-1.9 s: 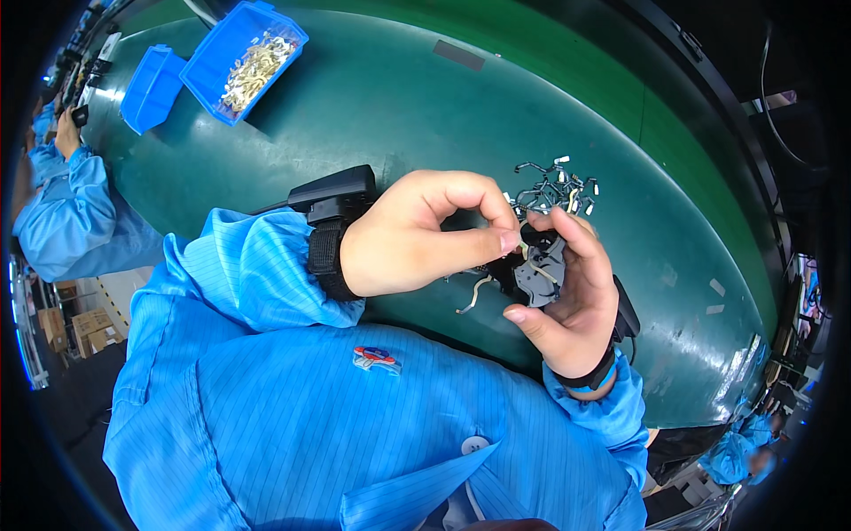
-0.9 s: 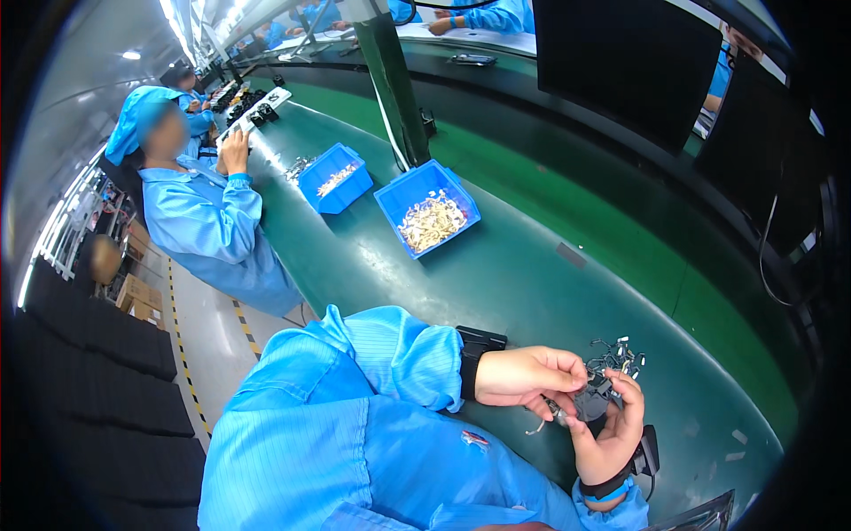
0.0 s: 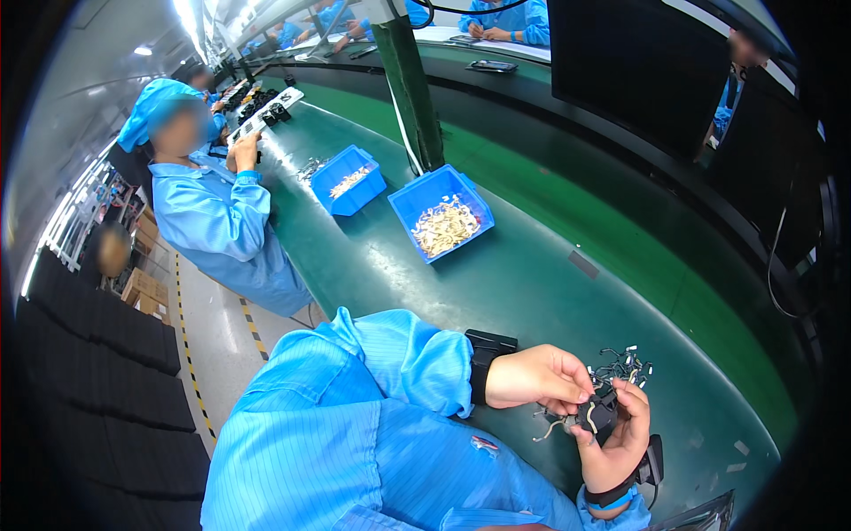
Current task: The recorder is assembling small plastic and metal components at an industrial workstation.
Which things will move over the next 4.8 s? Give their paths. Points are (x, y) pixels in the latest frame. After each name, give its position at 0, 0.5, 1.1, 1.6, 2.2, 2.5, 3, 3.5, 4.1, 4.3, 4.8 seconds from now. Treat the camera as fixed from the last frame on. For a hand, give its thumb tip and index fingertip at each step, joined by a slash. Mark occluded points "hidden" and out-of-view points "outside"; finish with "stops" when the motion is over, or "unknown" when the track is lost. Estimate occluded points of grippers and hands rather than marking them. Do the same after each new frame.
black plastic housing with wires: (597, 413) (598, 411) (594, 416) (591, 410) (589, 431) (592, 424) (589, 428) (587, 435) (581, 423) (585, 419) (587, 417)
left hand: (582, 399)/(589, 399) (585, 403)/(588, 398) (578, 412)/(588, 408) (572, 407)/(580, 403) (551, 429)/(564, 427) (559, 419)/(575, 413) (570, 430)/(577, 412) (574, 433)/(588, 424) (578, 420)/(593, 407) (573, 439)/(580, 424) (566, 437)/(572, 427)
right hand: (572, 436)/(623, 395) (573, 436)/(623, 392) (579, 446)/(616, 391) (569, 444)/(602, 387) (564, 447)/(590, 402) (556, 445)/(600, 394) (560, 436)/(608, 405) (550, 445)/(605, 413) (571, 445)/(590, 431) (579, 441)/(594, 431) (569, 446)/(582, 430)

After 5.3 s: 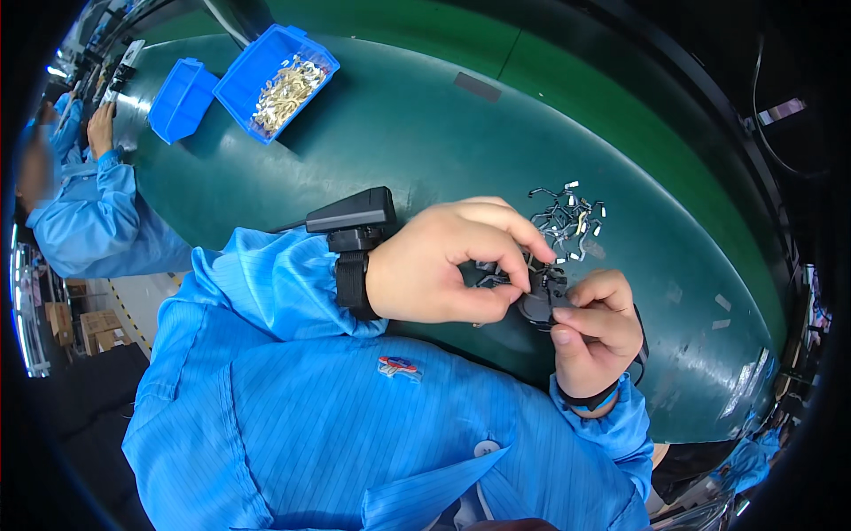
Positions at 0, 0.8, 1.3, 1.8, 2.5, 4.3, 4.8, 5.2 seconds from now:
black plastic housing with wires: (541, 296) (564, 297) (552, 303) (540, 327) (539, 266) (530, 273) (529, 273) (526, 280)
left hand: (506, 297)/(519, 291) (287, 55)/(304, 49) (522, 246)/(549, 202) (509, 335)/(548, 307) (503, 279)/(536, 248) (502, 276)/(533, 257) (504, 283)/(530, 251) (507, 290)/(534, 259)
right hand: (538, 334)/(549, 315) (594, 324)/(590, 305) (583, 323)/(581, 306) (546, 322)/(553, 302) (550, 293)/(568, 267) (536, 307)/(544, 300) (516, 315)/(562, 258) (522, 314)/(546, 272)

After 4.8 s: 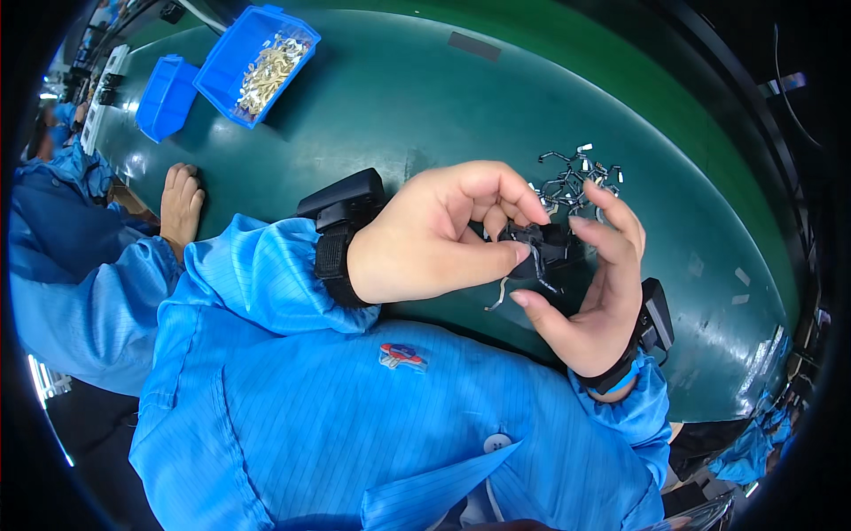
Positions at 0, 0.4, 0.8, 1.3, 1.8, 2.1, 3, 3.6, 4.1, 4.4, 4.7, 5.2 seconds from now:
black plastic housing with wires: (543, 248) (539, 256) (537, 259) (538, 258) (527, 256) (544, 252) (539, 257) (538, 267) (549, 248) (539, 135) outside outside
left hand: (515, 260)/(542, 224) (518, 268)/(547, 233) (522, 273)/(553, 239) (520, 272)/(551, 239) (519, 295)/(548, 244) (518, 281)/(552, 233) (523, 280)/(536, 249) (505, 257)/(508, 251) (504, 260)/(523, 223) (522, 166)/(504, 159) outside outside
right hand: (530, 294)/(578, 231) (536, 292)/(561, 247) (537, 295)/(561, 252) (537, 295)/(564, 248) (536, 291)/(562, 252) (546, 293)/(579, 248) (546, 296)/(572, 270) (548, 301)/(571, 261) (553, 290)/(575, 247) (564, 270)/(629, 189) (555, 265)/(587, 208) (570, 257)/(573, 244)

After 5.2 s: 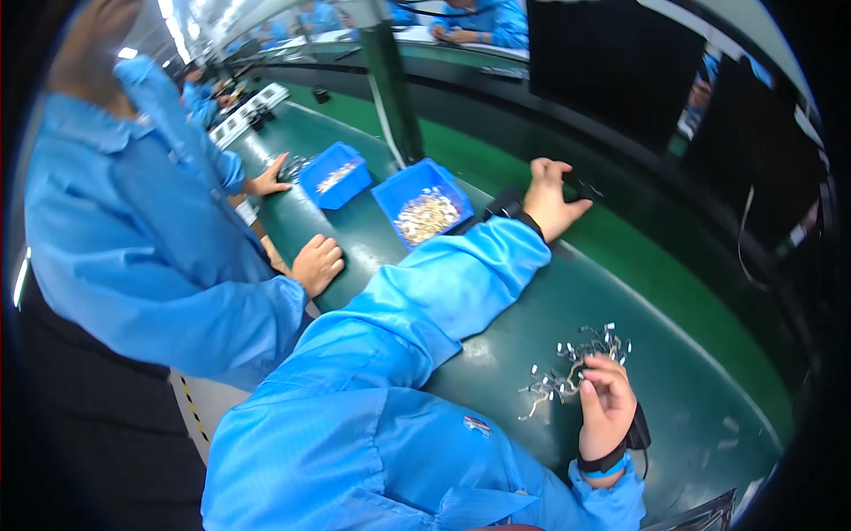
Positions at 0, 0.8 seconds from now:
left hand: (583, 207)/(568, 176) (606, 251)/(609, 227)
right hand: (584, 389)/(588, 380) (610, 377)/(642, 349)

